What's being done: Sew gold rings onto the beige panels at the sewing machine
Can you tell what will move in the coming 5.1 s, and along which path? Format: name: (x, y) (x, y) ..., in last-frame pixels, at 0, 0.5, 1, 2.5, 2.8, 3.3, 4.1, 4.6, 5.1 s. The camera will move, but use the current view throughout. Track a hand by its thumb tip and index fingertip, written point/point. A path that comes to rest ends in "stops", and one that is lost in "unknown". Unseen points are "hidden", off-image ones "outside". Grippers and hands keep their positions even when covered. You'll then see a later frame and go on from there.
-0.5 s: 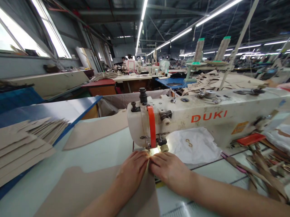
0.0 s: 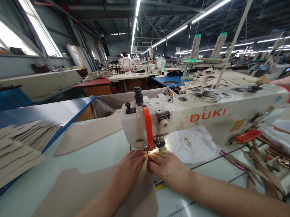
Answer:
beige fabric panel: (100, 194) (98, 197) (96, 207) (105, 195) (106, 192) (100, 199) (98, 203) (99, 199) (96, 203)
left hand: (145, 158)/(149, 158) (145, 157)/(149, 158) (144, 160)/(149, 158) (150, 162)/(150, 162) (149, 161)/(150, 161) (146, 161)/(149, 161) (144, 160)/(149, 162) (144, 158)/(149, 160) (142, 163)/(147, 158)
right hand: (151, 172)/(150, 168) (151, 171)/(150, 169) (151, 176)/(150, 173) (150, 180)/(151, 179) (150, 179)/(151, 178) (151, 177)/(152, 174) (149, 174)/(150, 172) (150, 171)/(151, 171) (151, 179)/(152, 178)

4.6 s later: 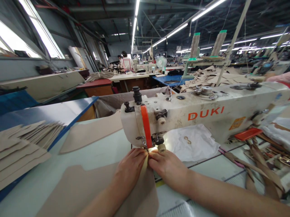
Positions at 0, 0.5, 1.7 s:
right hand: (150, 168)/(151, 168) (151, 175)/(152, 174) (150, 174)/(153, 173)

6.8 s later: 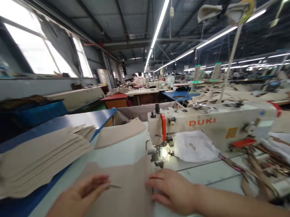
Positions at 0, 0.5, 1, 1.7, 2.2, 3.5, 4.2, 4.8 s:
beige fabric panel: (113, 190) (114, 182) stops
small gold ring: (191, 145) (191, 145) (191, 143) (186, 149) (157, 160) (155, 162) (154, 168) (156, 164)
small beige fabric strip: hidden (169, 176) (159, 164) (148, 151) (153, 161) (154, 162) (156, 166) (156, 163)
right hand: (154, 202)/(146, 187) (173, 180)/(171, 180) (190, 144)/(191, 145) (185, 149)/(184, 150) (156, 163)/(158, 162) (155, 163)/(157, 163) (154, 175)/(156, 168) (158, 166)/(160, 168)

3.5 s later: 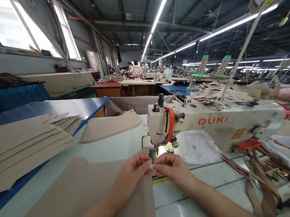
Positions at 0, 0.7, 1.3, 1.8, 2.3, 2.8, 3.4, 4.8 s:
beige fabric panel: (97, 190) (97, 190) (97, 190) (97, 190) (97, 190) (103, 202) (103, 203) (106, 200)
small gold ring: (154, 166) (152, 172) (154, 167) (154, 167) (154, 169) (146, 166) hidden hidden
small beige fabric strip: (151, 165) (153, 169) (154, 166) (154, 167) (156, 169) (150, 165) (153, 162) (154, 164)
left hand: (152, 162)/(151, 163) (149, 173)/(150, 175) (154, 170)/(149, 167) (152, 169)/(149, 169) (148, 167)/(148, 163) (147, 177)/(148, 159) (151, 166)/(154, 169) (151, 164)/(154, 170)
right hand: (154, 167)/(156, 166) (152, 181)/(154, 172) (156, 169)/(158, 172) (155, 167)/(156, 167) (159, 170)/(159, 174) (154, 167)/(154, 168) (155, 165)/(156, 169) (160, 172)/(159, 172)

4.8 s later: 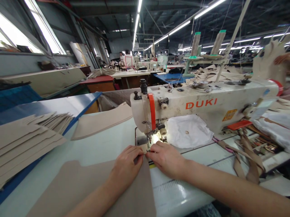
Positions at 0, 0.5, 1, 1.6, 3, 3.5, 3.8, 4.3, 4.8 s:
beige fabric panel: (97, 190) (98, 188) (96, 187) (97, 186) (94, 190) (109, 172) (111, 166) (111, 166) (112, 161)
right hand: (151, 159)/(151, 160) (148, 175)/(151, 172) (147, 176)/(149, 175) (146, 174)/(149, 173) (147, 169)/(146, 165) (152, 157)/(152, 155) (153, 153)/(152, 151) (153, 150)/(152, 149) (152, 150)/(151, 149)

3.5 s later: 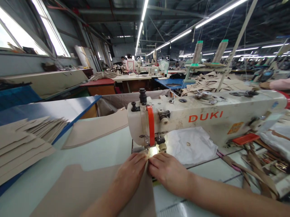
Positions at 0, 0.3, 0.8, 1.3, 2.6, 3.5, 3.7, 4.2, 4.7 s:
beige fabric panel: (100, 193) (103, 185) (103, 184) (104, 178) (103, 170) (99, 196) (99, 196) (103, 184) (104, 184)
right hand: (150, 174)/(150, 171) (151, 169)/(151, 166) (151, 166)/(150, 164) (150, 165)/(149, 164) (149, 172)/(147, 166) (151, 178)/(150, 175) (152, 178)/(151, 176) (151, 177)/(153, 176) (151, 175)/(153, 174)

